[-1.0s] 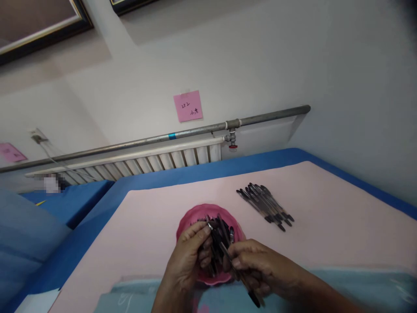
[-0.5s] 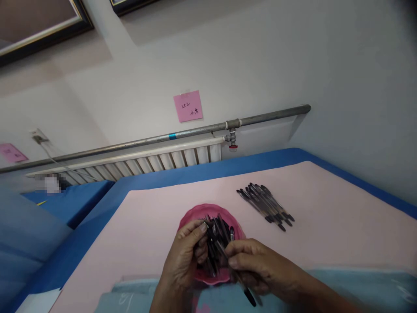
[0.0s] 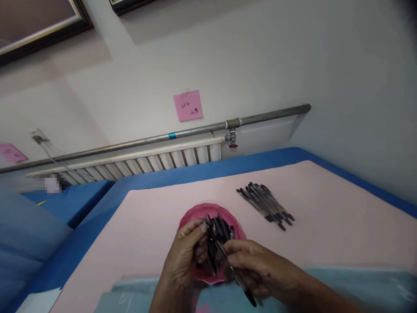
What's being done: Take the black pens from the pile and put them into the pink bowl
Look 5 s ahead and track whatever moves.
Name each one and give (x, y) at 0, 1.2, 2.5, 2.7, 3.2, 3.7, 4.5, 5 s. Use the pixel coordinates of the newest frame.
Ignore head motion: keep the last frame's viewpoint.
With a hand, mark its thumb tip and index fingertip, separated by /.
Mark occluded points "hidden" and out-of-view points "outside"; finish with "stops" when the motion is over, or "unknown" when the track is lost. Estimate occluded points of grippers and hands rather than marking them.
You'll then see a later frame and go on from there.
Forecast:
black pen with clear barrel: (230, 264) (236, 251) (235, 234) (236, 232) (237, 229) (237, 229) hidden hidden
left hand: (207, 224)/(204, 228) (198, 228)/(199, 232) (225, 244)/(220, 248) (238, 257)/(234, 261) (235, 250)/(228, 257) (231, 248)/(225, 262) (194, 233)/(193, 240) (204, 236)/(203, 243)
right hand: (229, 259)/(229, 260) (232, 248)/(234, 250) (230, 232)/(236, 234) (232, 227)/(240, 233) (235, 224)/(238, 228) (237, 221)/(240, 226) (268, 209)/(264, 208) (271, 213)/(269, 216)

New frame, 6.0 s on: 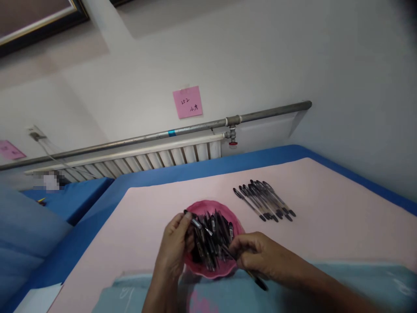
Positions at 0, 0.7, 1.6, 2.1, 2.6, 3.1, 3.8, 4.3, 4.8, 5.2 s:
black pen with clear barrel: (240, 262) (236, 258) (231, 258) (230, 260) (234, 257) (232, 260) (229, 260) (236, 255) (241, 250) (239, 258)
thin black ink refill: hidden hidden hidden hidden hidden hidden (202, 231) (192, 225) (203, 213) (182, 211)
left hand: (195, 213)/(190, 226) (213, 222)/(211, 231) (209, 220)/(206, 227) (209, 220)/(206, 226) (192, 212)/(184, 228) (218, 223)/(213, 234) (190, 210)/(184, 225) (175, 208)/(170, 222) (189, 217)/(187, 223) (191, 213)/(187, 223)
right hand: (242, 262)/(233, 258) (240, 255)/(235, 251) (229, 257)/(231, 255) (229, 256)/(231, 256) (234, 256)/(235, 253) (228, 255)/(230, 256) (232, 265)/(233, 263) (243, 259)/(240, 261) (244, 253)/(244, 254) (239, 257)/(238, 258)

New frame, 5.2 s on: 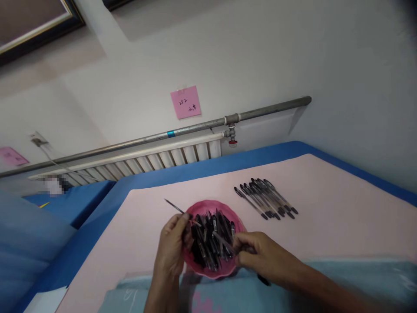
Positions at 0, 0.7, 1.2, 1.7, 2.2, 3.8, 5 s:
black pen with clear barrel: (240, 257) (238, 230) (239, 229) (238, 226) (237, 230) (220, 214) hidden
black pen with clear barrel: (250, 203) (250, 203) (250, 203) (250, 203) (250, 203) (250, 203) (231, 252)
left hand: (192, 214)/(188, 224) (239, 251)/(238, 255) (234, 246)/(234, 260) (232, 242)/(229, 254) (222, 240)/(231, 256) (199, 216)/(199, 226) (207, 221)/(204, 229)
right hand: (241, 257)/(240, 257) (234, 225)/(242, 229) (236, 224)/(242, 227) (236, 224)/(239, 225) (238, 227)/(235, 225) (240, 229)/(229, 222) (240, 258)/(234, 258)

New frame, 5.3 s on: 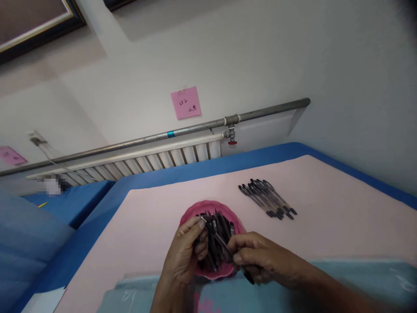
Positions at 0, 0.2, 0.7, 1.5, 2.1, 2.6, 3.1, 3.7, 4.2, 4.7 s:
black pen with clear barrel: (229, 252) (226, 252) (227, 256) (227, 258) (235, 253) (232, 256) (235, 247) (238, 226) (241, 225) (244, 222)
left hand: (206, 220)/(203, 230) (205, 219)/(202, 227) (206, 220)/(202, 227) (206, 221)/(203, 227) (183, 213)/(179, 225) (215, 225)/(214, 234) (194, 217)/(186, 234) (238, 250)/(236, 260) (237, 248)/(234, 255) unknown
right hand: (237, 259)/(233, 255) (233, 265)/(235, 255) (229, 262)/(229, 260) (229, 263)/(229, 258) (237, 259)/(237, 254) (230, 259)/(230, 258) (234, 250)/(237, 250) (231, 227)/(239, 232) (233, 228)/(234, 230) (235, 228)/(232, 224)

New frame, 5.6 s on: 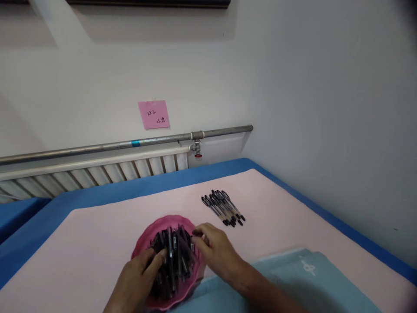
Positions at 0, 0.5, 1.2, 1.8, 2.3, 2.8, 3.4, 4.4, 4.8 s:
black pen with clear barrel: (214, 210) (213, 213) (180, 265) (191, 264) (190, 263) (182, 271) (181, 275) (187, 270) (191, 269)
left hand: (165, 250)/(163, 267) (169, 253)/(162, 269) (160, 239)/(156, 252) (147, 234)/(139, 253) (157, 235)/(157, 245) (162, 237)/(159, 246) (162, 237)/(160, 244) (149, 232)/(144, 246) (166, 238)/(164, 242)
right hand: (196, 235)/(192, 236) (220, 222)/(213, 220) (194, 280)/(189, 274) (196, 269)/(192, 266) (193, 264)/(192, 268) (188, 281)/(191, 272) (183, 274)/(184, 279) (189, 279)/(190, 271) (188, 270)/(188, 266)

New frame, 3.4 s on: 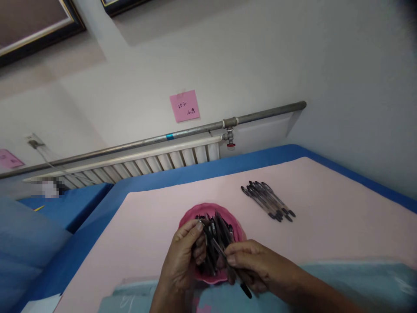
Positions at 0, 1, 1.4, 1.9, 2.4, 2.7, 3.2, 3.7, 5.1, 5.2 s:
black pen with clear barrel: (226, 260) (231, 257) (234, 256) (228, 255) (237, 230) (236, 230) (238, 227) (240, 226) hidden hidden
left hand: (204, 222)/(203, 229) (192, 217)/(188, 228) (207, 224)/(205, 228) (197, 217)/(193, 230) (236, 253)/(229, 254) (232, 248)/(232, 261) (233, 244)/(229, 259) (211, 238)/(210, 250) (189, 218)/(188, 218) unknown
right hand: (228, 259)/(229, 264) (233, 266)/(234, 258) (231, 257)/(231, 254) (231, 262)/(231, 258) (231, 229)/(239, 234) (231, 230)/(238, 234) (234, 228)/(235, 230) (236, 228)/(241, 230) (255, 213)/(248, 209) (262, 211)/(254, 204)

